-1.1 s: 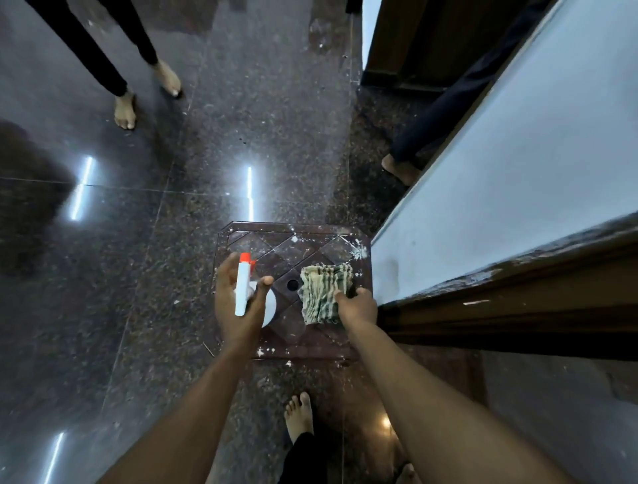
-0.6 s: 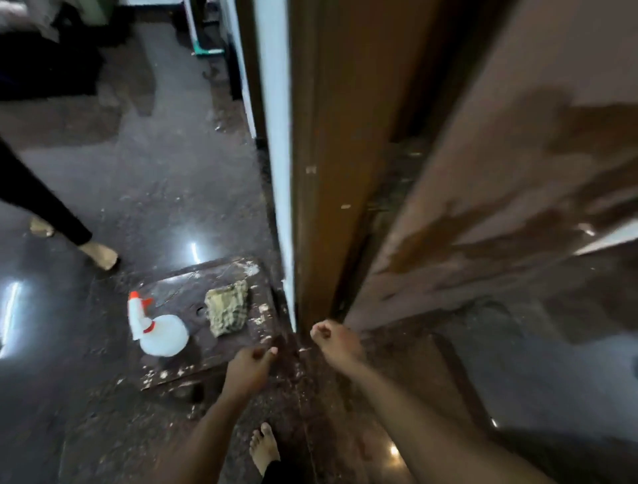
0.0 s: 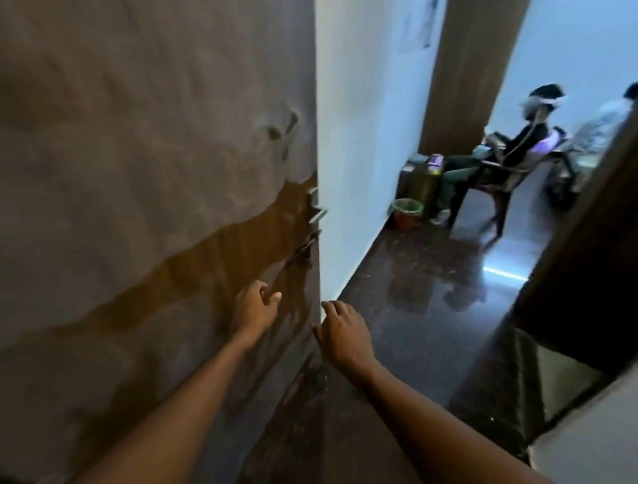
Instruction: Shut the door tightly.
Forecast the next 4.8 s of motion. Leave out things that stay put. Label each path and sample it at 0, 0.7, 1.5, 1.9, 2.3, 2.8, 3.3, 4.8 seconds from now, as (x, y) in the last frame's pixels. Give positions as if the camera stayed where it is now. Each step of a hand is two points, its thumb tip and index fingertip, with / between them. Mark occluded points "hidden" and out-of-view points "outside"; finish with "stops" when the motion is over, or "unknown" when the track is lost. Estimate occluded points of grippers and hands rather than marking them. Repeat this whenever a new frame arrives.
brown wooden door with metal handle: (159, 230) (245, 159) (290, 188) (352, 204) (420, 237) (519, 318) outside hidden
left hand: (278, 294)/(267, 290) (325, 207)/(319, 214) (355, 215)/(349, 231) (433, 261)/(422, 273) (507, 333)/(494, 340) (616, 469)/(585, 460) outside unknown
right hand: (312, 322)/(321, 303) (375, 252)/(383, 244) (393, 275)/(400, 273) (446, 306)/(456, 303) (513, 421)/(527, 416) outside outside unknown

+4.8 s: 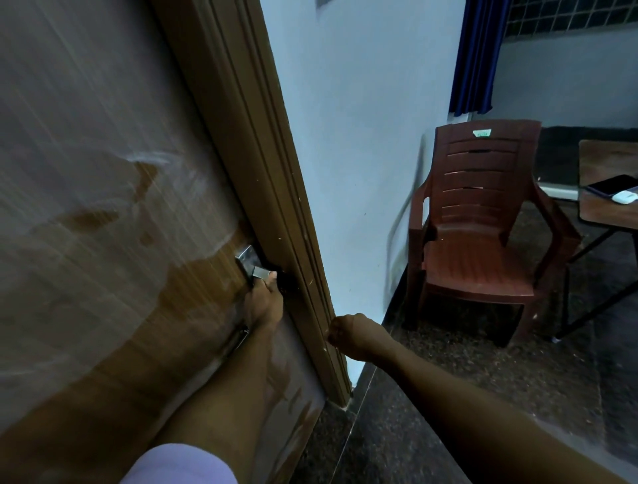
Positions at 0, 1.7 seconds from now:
right hand: (329, 335)/(336, 340) (280, 339)/(282, 335)

